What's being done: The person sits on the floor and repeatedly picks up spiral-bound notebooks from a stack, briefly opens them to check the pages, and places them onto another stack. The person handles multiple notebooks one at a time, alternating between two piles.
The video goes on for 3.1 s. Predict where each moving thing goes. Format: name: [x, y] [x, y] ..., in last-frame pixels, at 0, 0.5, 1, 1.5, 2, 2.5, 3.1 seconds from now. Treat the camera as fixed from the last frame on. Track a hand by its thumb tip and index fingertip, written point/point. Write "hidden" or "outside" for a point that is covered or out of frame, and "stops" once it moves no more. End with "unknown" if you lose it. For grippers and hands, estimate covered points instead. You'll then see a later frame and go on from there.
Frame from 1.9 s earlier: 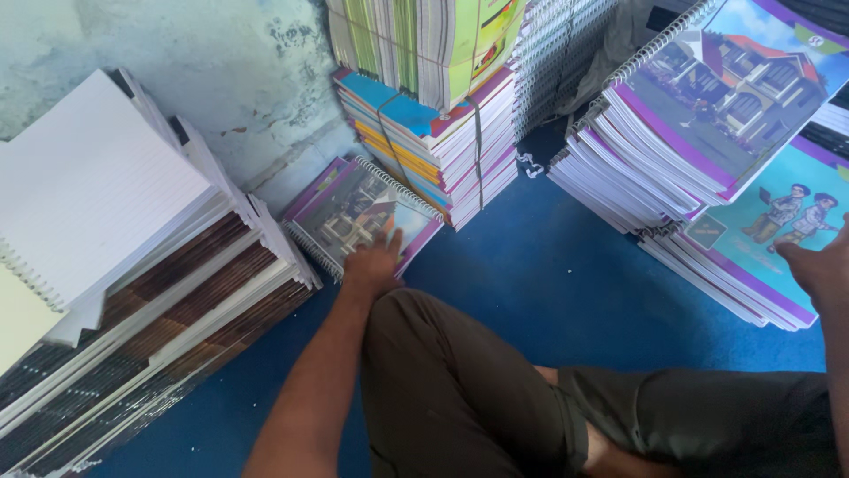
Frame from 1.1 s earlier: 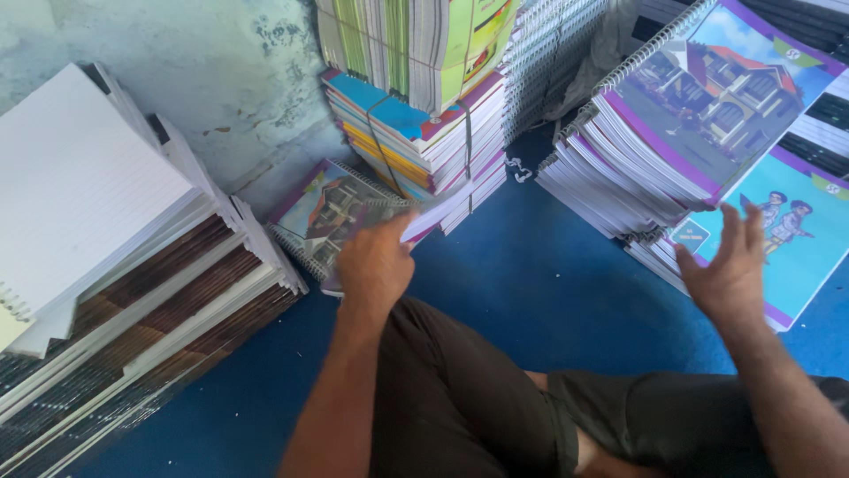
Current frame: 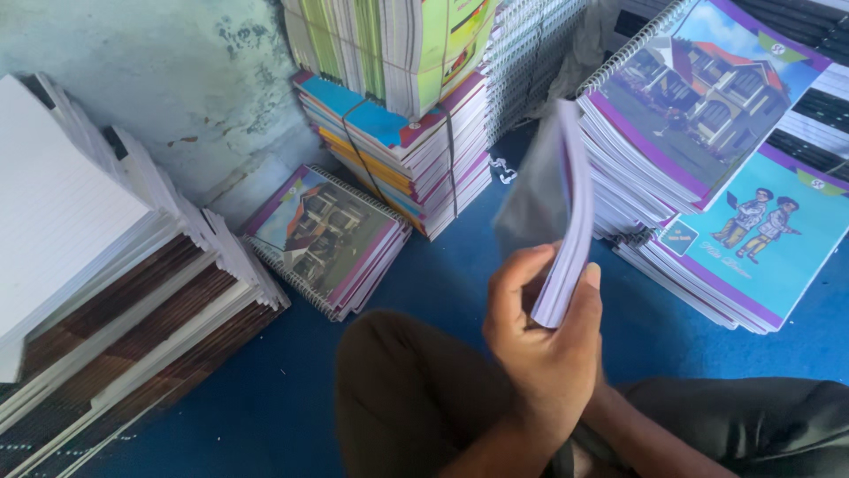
purple spiral notebook with house cover: [550, 212] [563, 241] [599, 244] [623, 244] [689, 233] [823, 203] [797, 250]
left hand: [586, 273]/[539, 243] [491, 241]/[446, 203] [503, 292]/[505, 266] [526, 294]/[526, 273] [533, 300]/[532, 269] [522, 293]/[526, 271] [516, 288]/[519, 268]
right hand: [556, 313]/[544, 295] [579, 301]/[588, 287] [630, 291]/[623, 266] [647, 288]/[642, 265] [704, 276]/[703, 253] outside [844, 263]/[843, 249]

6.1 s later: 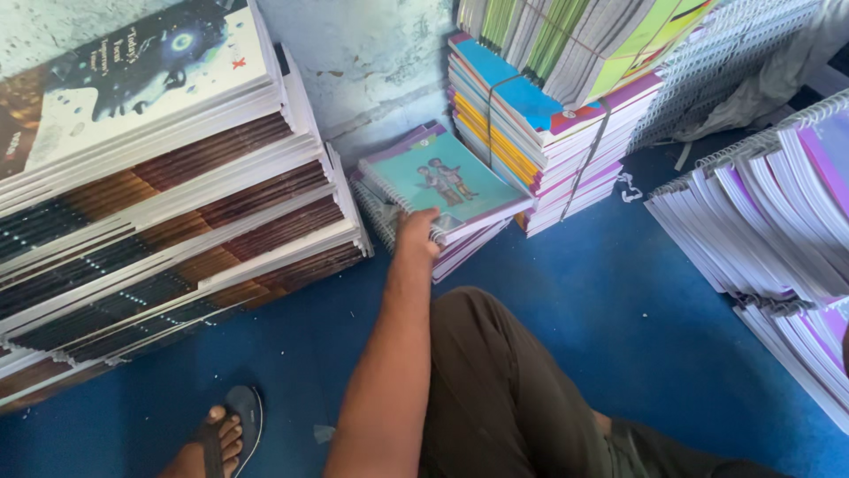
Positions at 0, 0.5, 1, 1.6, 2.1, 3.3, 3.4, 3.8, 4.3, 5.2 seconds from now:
teal spiral notebook with two cartoon doctors: [444, 183] [474, 193] [516, 218] [577, 281] [632, 301] outside outside outside outside outside
left hand: [440, 203]/[422, 196] [472, 219]/[450, 200] [530, 267]/[500, 233] [580, 340]/[563, 307] [612, 375]/[600, 343] [660, 316]/[642, 255] [642, 288]/[630, 229] [581, 271]/[582, 243] [573, 274]/[573, 255] [444, 211]/[439, 194]

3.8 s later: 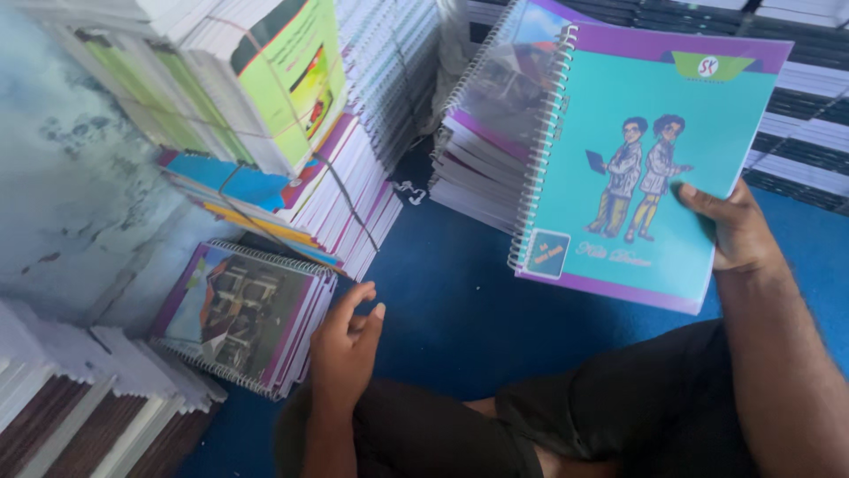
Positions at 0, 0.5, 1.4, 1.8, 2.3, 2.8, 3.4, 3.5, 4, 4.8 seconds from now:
teal spiral notebook with two cartoon doctors: [643, 169] [768, 157] [625, 215] [447, 328] stops
purple spiral notebook with house cover: [239, 313] [239, 313] [239, 313] [239, 313] [239, 313] [239, 313] [256, 310] [263, 314] [264, 308] [327, 285]
left hand: [380, 311]/[369, 285] [380, 315]/[374, 297] [257, 325]/[244, 313] [310, 319]/[251, 298] [325, 335]/[257, 313] [315, 351]/[275, 323] [309, 359]/[305, 344] [316, 364]/[310, 347] [279, 340]/[281, 321] [290, 358]/[291, 322]
right hand: [681, 186]/[669, 155] [758, 175]/[753, 152] [691, 180]/[760, 131] unknown

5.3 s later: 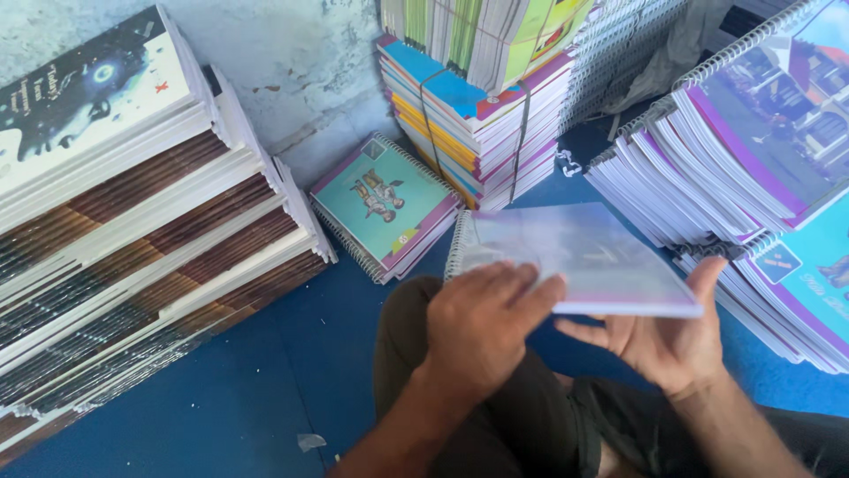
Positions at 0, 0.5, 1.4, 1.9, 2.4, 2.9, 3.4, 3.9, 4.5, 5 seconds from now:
purple spiral notebook with house cover: [573, 259] [593, 295] [847, 238] outside outside [832, 263] stops
teal spiral notebook with two cartoon doctors: [381, 200] [381, 200] [381, 200] [381, 200] [381, 200] [381, 200] [381, 200] [381, 200] [389, 210] [403, 216]
left hand: [534, 302]/[555, 277] [572, 376]/[594, 361] [573, 284]/[591, 245] [548, 287]/[570, 277] [546, 289]/[566, 277] [525, 275]/[534, 251] [409, 265]/[382, 211] [409, 267]/[390, 227] [403, 270]/[401, 252] [417, 247]/[419, 225]
right hand: [725, 261]/[591, 247] [662, 278]/[625, 272] [846, 317]/[836, 294] [825, 326]/[821, 307] [815, 306]/[827, 292] [781, 281]/[803, 265] [781, 259]/[806, 243] [772, 248]/[801, 233] [777, 250]/[810, 234] [801, 256]/[839, 243]

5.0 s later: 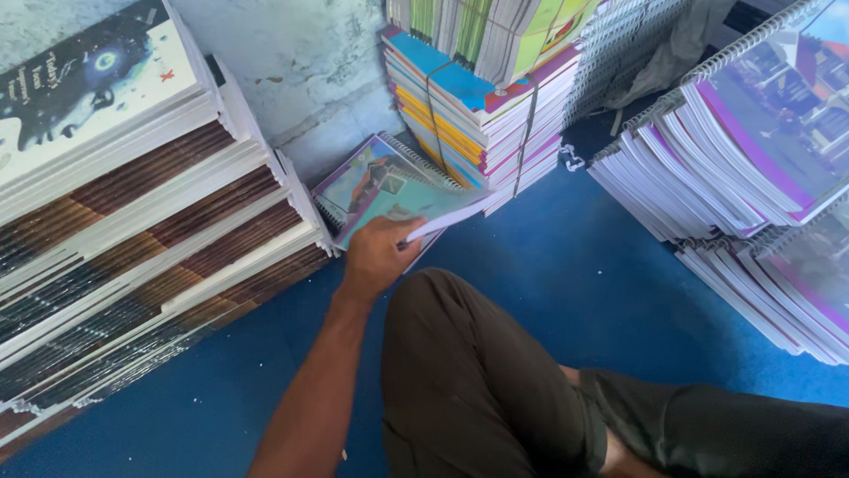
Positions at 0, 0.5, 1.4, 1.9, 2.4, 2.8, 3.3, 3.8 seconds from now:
teal spiral notebook with two cartoon doctors: [414, 206] [526, 194] [734, 175] [668, 242] [698, 237] [707, 243] [791, 229] outside
left hand: [420, 240]/[423, 218] [461, 190]/[446, 169] [638, 268]/[611, 237] [572, 243]/[516, 181] [550, 294]/[553, 273] [576, 289]/[573, 260] [592, 296]/[596, 260] [706, 287]/[697, 247]
right hand: [802, 251]/[839, 238] [813, 239]/outside [625, 295]/[615, 270] [659, 313]/[674, 284] [702, 301]/[696, 262] [724, 293]/[719, 254] [794, 278]/[798, 250] outside

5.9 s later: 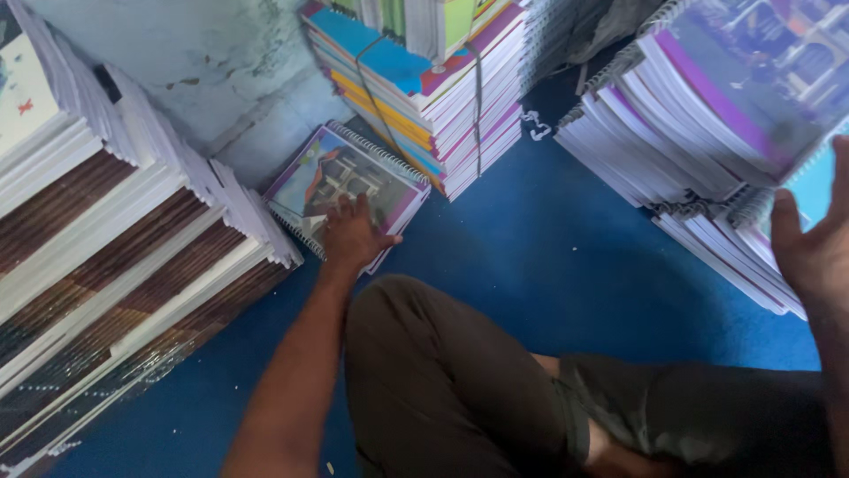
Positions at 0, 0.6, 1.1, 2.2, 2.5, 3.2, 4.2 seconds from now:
purple spiral notebook with house cover: [345, 190] [345, 190] [345, 197] [362, 220] [354, 206] [300, 193] [607, 214]
left hand: [400, 241]/[360, 192] [399, 252]/[365, 209] [389, 247]/[376, 223] [347, 265]/[330, 261] [345, 246]/[348, 249] [361, 238]/[368, 229] [496, 321]/[501, 311]

